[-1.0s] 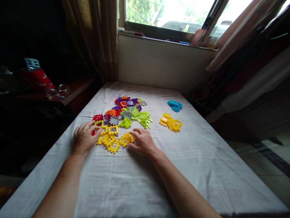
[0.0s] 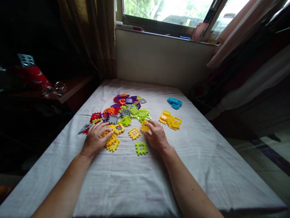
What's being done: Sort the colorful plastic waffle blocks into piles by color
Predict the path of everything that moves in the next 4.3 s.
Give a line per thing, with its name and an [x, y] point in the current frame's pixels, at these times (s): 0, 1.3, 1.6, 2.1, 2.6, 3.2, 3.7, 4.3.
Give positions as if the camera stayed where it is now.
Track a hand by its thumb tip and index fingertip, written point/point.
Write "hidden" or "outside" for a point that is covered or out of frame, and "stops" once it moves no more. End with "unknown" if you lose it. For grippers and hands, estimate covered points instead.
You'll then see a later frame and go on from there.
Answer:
yellow square waffle block: [145, 127] [174, 122] [174, 122] hidden hidden hidden hidden hidden
yellow square waffle block: [111, 140] [124, 133] [132, 128] [175, 121] [174, 121] [174, 122] hidden hidden
yellow square waffle frame: [118, 128] hidden [121, 130] [120, 128] [121, 132] [123, 133] [174, 121] [175, 122]
left hand: [112, 132]/[110, 132] [124, 138]/[126, 136] [123, 137]/[124, 128] [117, 133]/[116, 131] [117, 134]/[116, 130] [117, 134]/[117, 130] [117, 134]/[118, 131] [108, 130]/[108, 128]
right hand: [145, 130]/[144, 125] [128, 141]/[127, 130] [135, 132]/[135, 126] [173, 122]/[177, 120] [165, 121]/[164, 118] [125, 137]/[124, 130] [172, 120]/[176, 118] [133, 136]/[137, 131]

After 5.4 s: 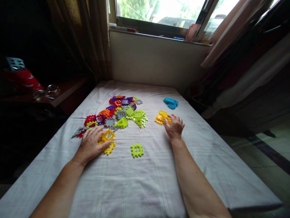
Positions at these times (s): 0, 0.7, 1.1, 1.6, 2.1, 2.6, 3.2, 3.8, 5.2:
yellow square waffle block: [108, 136] [118, 138] [145, 120] [163, 116] [163, 115] [163, 115] [163, 115] [163, 115] [150, 99]
yellow square waffle block: [109, 148] [109, 148] [109, 148] [109, 148] [116, 141] [118, 140] [170, 122] [172, 123] hidden
yellow square waffle block: [101, 142] [100, 141] [99, 140] [99, 140] [105, 140] [104, 138] [104, 132] [144, 121] hidden
left hand: [110, 141]/[106, 133] [115, 142]/[114, 133] [107, 139]/[106, 131] [103, 148]/[103, 135] [112, 143]/[109, 137] [105, 145]/[103, 135] [101, 135]/[102, 133] [137, 136]/[134, 125] [122, 130]/[126, 125]
right hand: [166, 119]/[168, 116] [126, 136]/[125, 129] [149, 120]/[149, 118] [166, 117]/[167, 113] [121, 148]/[122, 137] [123, 143]/[124, 140] [169, 120]/[169, 119] [149, 123]/[147, 122] [147, 103]/[154, 97]

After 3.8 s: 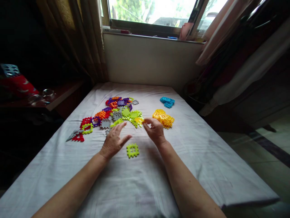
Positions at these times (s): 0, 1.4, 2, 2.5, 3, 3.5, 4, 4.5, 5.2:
yellow square waffle block: [159, 114] [147, 99] [150, 99] stops
lime green square waffle frame: [87, 128] [87, 128] [87, 128] [87, 128] [89, 132] [100, 131] [94, 134] stops
lime green square waffle frame: hidden [130, 100] [130, 100] [130, 100] [130, 100] [123, 105] stops
gray square waffle block: [116, 115] [116, 115] [116, 115] [116, 115] [116, 115] [116, 115] [116, 115] [121, 135] [109, 139]
red square waffle block: hidden [106, 104] [106, 104] [106, 104] [106, 104] [106, 104] [110, 107] [108, 113] [108, 113]
solid purple waffle block: [121, 103] [121, 103] [121, 103] [121, 103] [121, 103] [121, 116] stops
orange square waffle block: [115, 99] [115, 99] [115, 99] [115, 99] [115, 99] [115, 99] [115, 99] [113, 136] [114, 140]
orange square waffle block: [101, 115] [101, 115] [101, 115] [101, 115] [101, 115] [96, 111] [88, 120] [76, 135] [76, 135]
left hand: [132, 136]/[129, 125] [118, 131]/[122, 126] [110, 126]/[111, 117] [110, 124]/[107, 114] [85, 119]/[84, 117] [95, 116]/[96, 115] [112, 108]/[112, 111] [111, 140]/[109, 126] [120, 144]/[118, 131]
right hand: [144, 123]/[142, 122] [143, 103]/[151, 97] [108, 99]/[113, 96] [110, 114]/[111, 110] [126, 99]/[129, 96] [118, 112]/[119, 108] [135, 120]/[138, 113] [126, 121]/[129, 113] [135, 142]/[138, 130]

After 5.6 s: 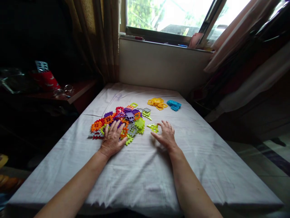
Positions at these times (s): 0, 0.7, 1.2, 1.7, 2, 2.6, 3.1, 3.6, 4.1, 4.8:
lime green triangular waffle block: [155, 127] [169, 128] [169, 128] [169, 128] [169, 128] hidden hidden hidden hidden hidden
lime green triangular waffle block: [152, 128] [149, 128] [166, 127] [168, 128] [168, 128] hidden hidden hidden hidden hidden
solid lime green waffle block: [140, 124] [140, 124] [140, 124] [140, 123] [145, 121] [171, 127] [171, 127] hidden hidden hidden
solid lime green waffle block: hidden hidden hidden hidden [135, 130] [135, 130] [134, 131] [163, 126] [168, 128] [166, 130]
orange square waffle block: [123, 131] [118, 122] stops
left hand: [125, 137]/[124, 125] [123, 134]/[122, 125] [121, 133]/[122, 126] [128, 139]/[130, 131] [126, 137]/[126, 130] [124, 136]/[123, 128] [123, 135]/[121, 127] [123, 135]/[121, 127] [123, 135]/[121, 127] [125, 144]/[124, 141]
right hand: [152, 133]/[156, 125] [151, 131]/[150, 129] [165, 130]/[165, 127] [140, 129]/[142, 121] [145, 125]/[146, 120] [154, 125]/[152, 124] [135, 135]/[135, 135] [160, 126]/[159, 127] [166, 128]/[164, 127] [141, 138]/[142, 136]

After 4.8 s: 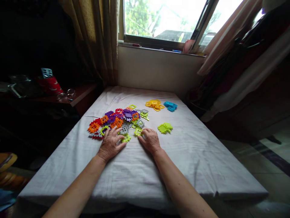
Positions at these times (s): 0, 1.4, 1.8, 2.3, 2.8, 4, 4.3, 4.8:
lime green square waffle block: [126, 138] [130, 141] [133, 139] [163, 126] hidden hidden hidden hidden
lime green square waffle block: [139, 131] [169, 130] [169, 130] hidden hidden hidden hidden hidden
lime green square waffle frame: hidden [144, 115] [144, 115] [144, 115] [144, 115] [164, 113] [165, 120] [162, 120]
left hand: [125, 143]/[124, 140] [126, 144]/[129, 138] [121, 137]/[122, 135] [121, 137]/[122, 135] [119, 136]/[121, 134] [116, 133]/[117, 131] stops
right hand: [139, 137]/[140, 135] [134, 145]/[133, 137] [136, 143]/[135, 138] [162, 125]/[164, 123] [158, 126]/[161, 122] [169, 116]/[167, 118] [170, 121]/[170, 121] [156, 123]/[159, 122]

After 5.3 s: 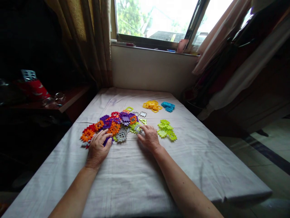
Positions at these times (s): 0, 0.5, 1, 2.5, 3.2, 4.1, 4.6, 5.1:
lime green square waffle frame: hidden [100, 138] [112, 136] [173, 136] stops
lime green triangular waffle block: hidden hidden hidden [117, 141] [116, 139] [123, 143] [172, 135] [172, 131]
gray square waffle block: [140, 129] [130, 138] [130, 138] [128, 141] hidden [132, 139] stops
gray square waffle block: [121, 136] [121, 136] [121, 136] [116, 141] [107, 140] [107, 139] [106, 138] [104, 138]
left hand: [110, 138]/[111, 135] [102, 140]/[97, 134] [113, 142]/[109, 131] [111, 142]/[111, 137] [106, 141]/[108, 138] [107, 142]/[108, 137] [115, 141]/[116, 135] [131, 146]/[132, 139]
right hand: [138, 135]/[138, 129] [133, 141]/[132, 139] [132, 139]/[131, 134] [129, 143]/[127, 141] [119, 143]/[121, 143] [124, 148]/[127, 146] [173, 130]/[175, 129] [134, 130]/[135, 124]

